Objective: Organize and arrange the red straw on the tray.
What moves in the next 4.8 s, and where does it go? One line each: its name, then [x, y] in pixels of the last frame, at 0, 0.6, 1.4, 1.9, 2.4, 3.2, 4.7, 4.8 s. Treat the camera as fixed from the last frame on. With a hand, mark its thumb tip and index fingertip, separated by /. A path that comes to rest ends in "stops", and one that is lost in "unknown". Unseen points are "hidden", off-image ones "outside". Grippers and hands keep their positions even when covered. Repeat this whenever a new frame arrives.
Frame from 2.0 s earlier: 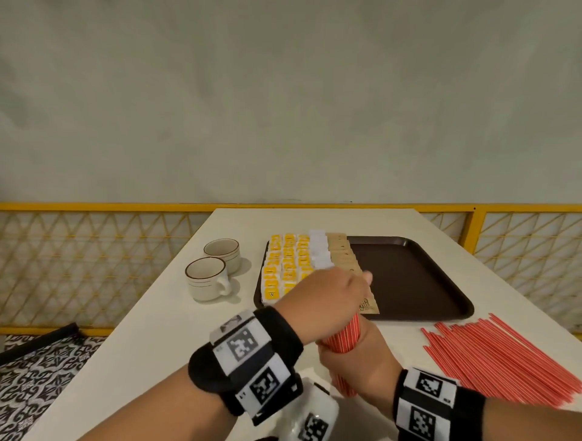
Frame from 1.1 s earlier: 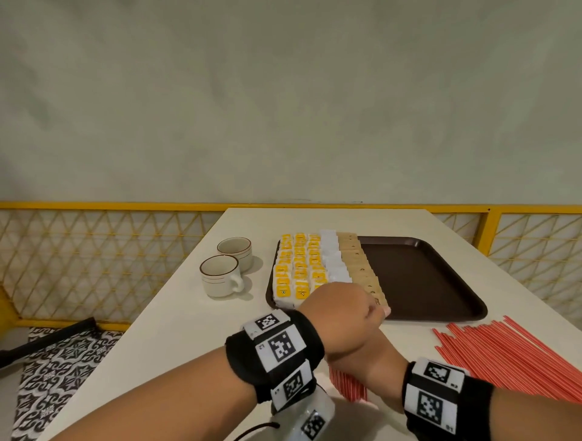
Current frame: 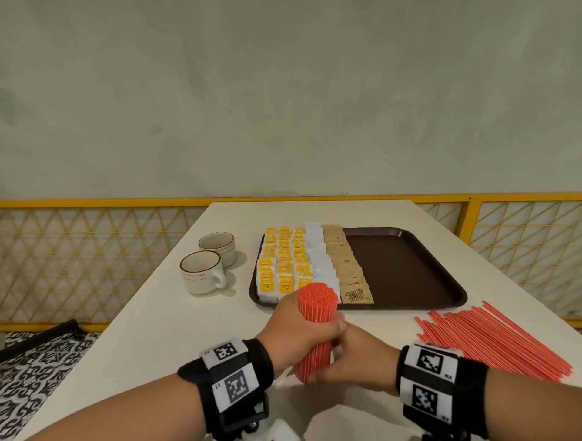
bundle of red straws: [316, 331] [323, 327] [409, 253] [430, 267] [435, 276] stops
left hand: [345, 320]/[338, 311] [351, 317]/[345, 297] [410, 247]/[406, 252] [428, 270]/[427, 272] [418, 271]/[425, 273] [404, 274]/[409, 269] [413, 260]/[410, 264] [411, 261]/[411, 263]
right hand: [305, 380]/[296, 338] [303, 357]/[295, 327] [390, 268]/[393, 268] [414, 276]/[418, 278] [424, 277]/[429, 277] [445, 297]/[432, 272] [462, 299]/[435, 270] [461, 298]/[436, 269]

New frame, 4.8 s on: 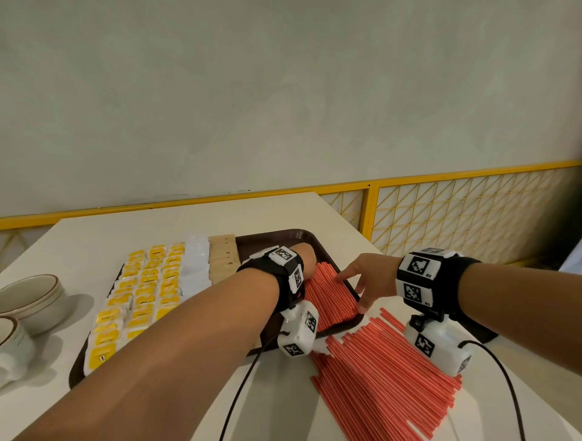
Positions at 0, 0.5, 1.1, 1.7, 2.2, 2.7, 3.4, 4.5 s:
bundle of red straws: [384, 379] [384, 379] [360, 406] [309, 384] [305, 368] [302, 381] [245, 365] outside
left hand: [308, 273]/[310, 272] [316, 258]/[318, 267] [335, 368]/[345, 378] [250, 366]/[265, 377] [232, 416]/[244, 432] [238, 367]/[250, 361] [175, 277]/[219, 255] [212, 315]/[245, 321]
right hand: [359, 312]/[333, 278] [345, 288]/[342, 269] outside/[351, 356] [322, 400]/[323, 394] [311, 387]/[303, 368] [316, 399]/[308, 381] [203, 369]/[220, 371] [153, 429]/[164, 430]

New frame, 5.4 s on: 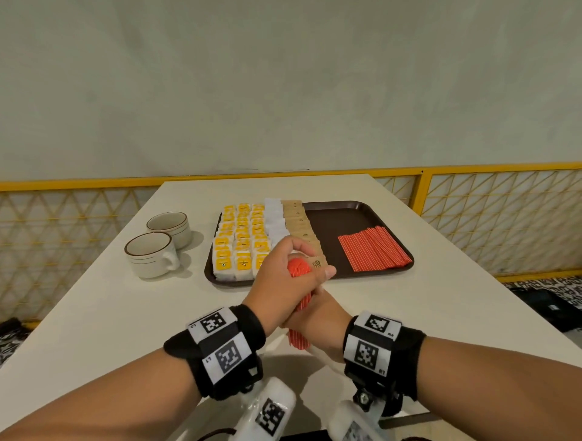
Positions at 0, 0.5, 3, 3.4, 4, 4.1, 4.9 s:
bundle of red straws: [299, 302] [317, 266] [349, 245] [351, 245] [359, 248] [359, 248] hidden
left hand: [333, 268]/[316, 257] [328, 199]/[325, 214] [361, 256]/[369, 252] [362, 251]/[365, 255] [360, 255]/[364, 252] [361, 253]/[366, 251] [329, 236]/[335, 234]
right hand: [275, 316]/[275, 300] [298, 269]/[299, 261] [337, 224]/[326, 227] [341, 224]/[332, 228] [384, 226]/[370, 226] [382, 227]/[371, 230] [401, 219]/[395, 217]

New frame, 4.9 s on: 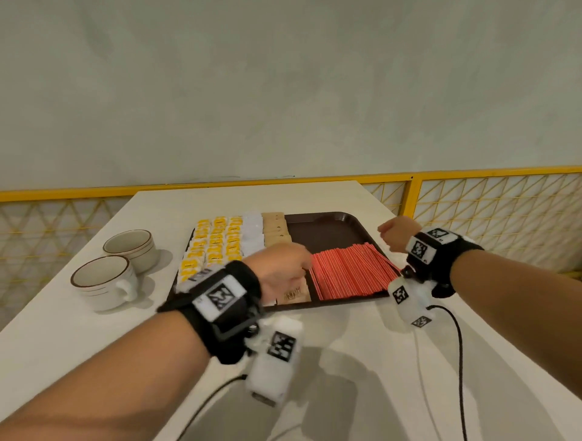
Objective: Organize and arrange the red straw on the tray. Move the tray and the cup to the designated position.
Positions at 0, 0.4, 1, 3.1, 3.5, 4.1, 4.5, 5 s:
dark brown tray: [284, 256] [284, 256] [284, 256] [295, 214] [293, 199] [292, 195] stops
white cup with dark brown rim: [103, 283] [103, 283] [103, 283] [103, 283] [103, 283] [103, 283] [103, 283] [127, 306]
left hand: [307, 262]/[312, 261] [177, 250]/[182, 247] [170, 280]/[176, 280] [218, 231]/[217, 232] [222, 210]/[220, 209] [226, 199]/[222, 214] [139, 215]/[141, 218] [116, 291]/[99, 251]
right hand: [389, 235]/[382, 232] [397, 264]/[392, 260] [402, 274]/[394, 265] [373, 223]/[379, 226] unknown

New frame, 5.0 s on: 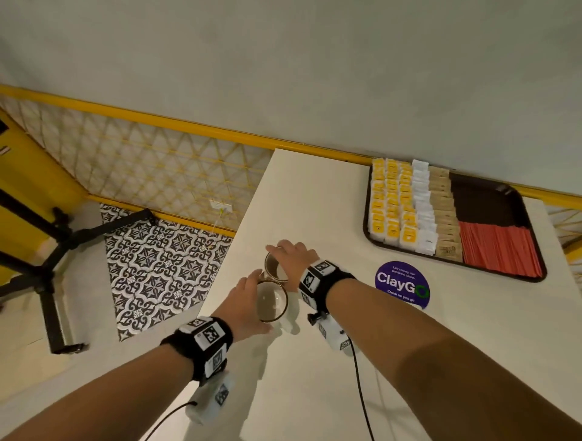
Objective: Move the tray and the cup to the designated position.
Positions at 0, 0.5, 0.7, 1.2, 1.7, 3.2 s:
white cup with dark brown rim: [269, 302] [296, 276] [309, 264] [313, 261] [313, 261] [317, 221]
white cup with light brown rim: [276, 268] [357, 274] [369, 273] [374, 273] [374, 273] [357, 231]
left hand: [276, 329]/[259, 269] [294, 300]/[295, 257] [316, 285]/[298, 241] [335, 311]/[331, 290] [342, 286]/[345, 270] [306, 240]/[310, 245]
right hand: [282, 288]/[269, 247] [371, 287]/[336, 266] [389, 292]/[354, 258] [363, 309]/[357, 300] [354, 294]/[349, 301] [358, 253]/[353, 260]

